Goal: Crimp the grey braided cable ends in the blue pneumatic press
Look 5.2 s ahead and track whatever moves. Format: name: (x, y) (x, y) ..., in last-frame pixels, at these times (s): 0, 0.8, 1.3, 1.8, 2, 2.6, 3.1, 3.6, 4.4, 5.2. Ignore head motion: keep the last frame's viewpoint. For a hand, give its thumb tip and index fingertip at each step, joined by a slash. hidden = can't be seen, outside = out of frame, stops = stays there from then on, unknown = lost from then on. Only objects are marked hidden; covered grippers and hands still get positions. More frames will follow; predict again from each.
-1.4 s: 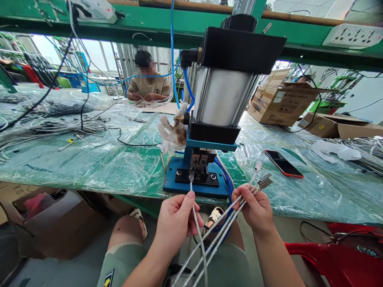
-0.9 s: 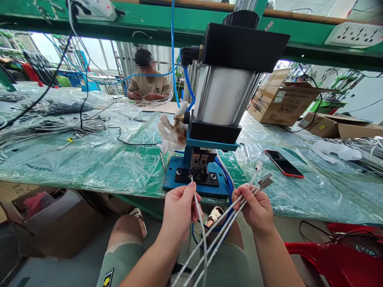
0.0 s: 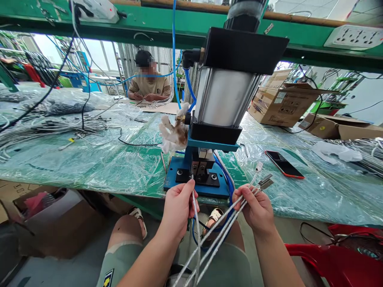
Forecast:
grey braided cable: (197, 225) (198, 224) (319, 281) hidden hidden hidden hidden hidden hidden hidden
grey braided cable: (217, 224) (216, 224) (234, 210) (231, 210) (211, 217) (194, 225) (186, 225) (184, 225) (191, 224) (197, 225)
grey braided cables: (229, 224) (230, 223) (238, 212) (236, 224) (235, 226) (237, 227) (237, 227) (237, 227) stops
left hand: (195, 177)/(196, 197) (198, 179)/(197, 199) (266, 254)/(260, 268) (240, 199)/(240, 218) (215, 214)/(208, 237) (196, 218)/(192, 245) (195, 198)/(190, 222) (192, 198)/(187, 221) (197, 191)/(192, 212) (197, 200)/(203, 230)

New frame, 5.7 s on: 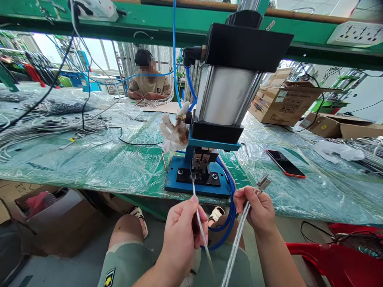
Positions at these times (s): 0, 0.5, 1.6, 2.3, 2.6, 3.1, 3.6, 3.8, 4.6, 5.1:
grey braided cable: (200, 226) (203, 226) (201, 227) (201, 227) (200, 226) (201, 226) (275, 267) outside hidden hidden
grey braided cable: hidden hidden hidden hidden hidden hidden hidden (236, 220) (188, 223) (183, 220)
grey braided cables: (241, 224) (240, 224) (238, 224) (238, 223) (237, 223) (237, 223) (237, 223) (243, 211) (230, 228) (229, 227)
left hand: (198, 195)/(205, 222) (196, 183)/(203, 204) (193, 188)/(198, 207) (194, 189)/(199, 207) (193, 190)/(200, 208) (196, 189)/(201, 208) unknown

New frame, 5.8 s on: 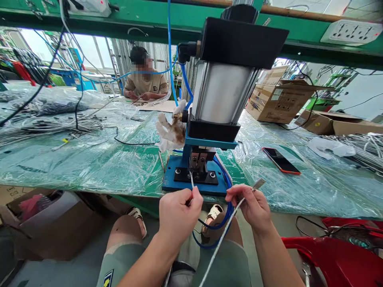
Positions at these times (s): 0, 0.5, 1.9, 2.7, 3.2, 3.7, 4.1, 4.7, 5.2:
grey braided cable: (188, 214) (187, 214) (185, 216) (194, 224) stops
left hand: (195, 190)/(184, 210) (194, 187)/(182, 207) (197, 198)/(187, 215) (194, 191)/(194, 221) (195, 188)/(195, 217) (195, 178)/(192, 201) stops

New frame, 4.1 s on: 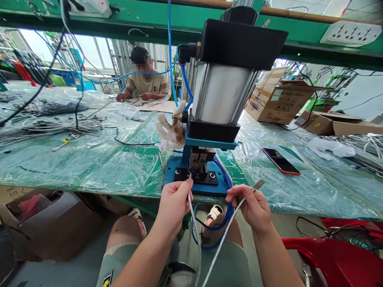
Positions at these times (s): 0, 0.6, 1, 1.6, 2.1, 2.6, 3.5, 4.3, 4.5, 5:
grey braided cable: (196, 225) (195, 225) (195, 225) (196, 224) (197, 224) (282, 264) hidden hidden hidden hidden
grey braided cables: (229, 225) (228, 226) (228, 225) (229, 224) (229, 224) (241, 218) (183, 224) (183, 220) (183, 220) (182, 214)
left hand: (194, 178)/(190, 200) (193, 178)/(190, 199) (194, 178)/(190, 200) (196, 179)/(192, 201) (197, 179)/(192, 201) (259, 242)/(249, 264) (191, 202)/(197, 222) (192, 200)/(178, 219) (194, 197)/(180, 216) (195, 186)/(185, 204)

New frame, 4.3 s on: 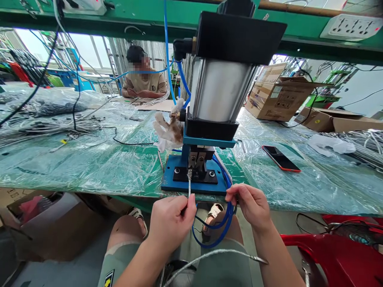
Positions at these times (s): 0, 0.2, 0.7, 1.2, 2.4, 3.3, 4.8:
left hand: (191, 199)/(177, 219) (193, 197)/(179, 216) (194, 185)/(184, 203) (191, 186)/(181, 205) (189, 192)/(186, 218) (190, 189)/(187, 212) (192, 177)/(189, 197)
right hand: (239, 187)/(228, 192) (239, 187)/(228, 192) (239, 187)/(227, 192) (239, 187)/(227, 192) (240, 187)/(228, 191) (239, 189)/(240, 203) (238, 190)/(247, 209)

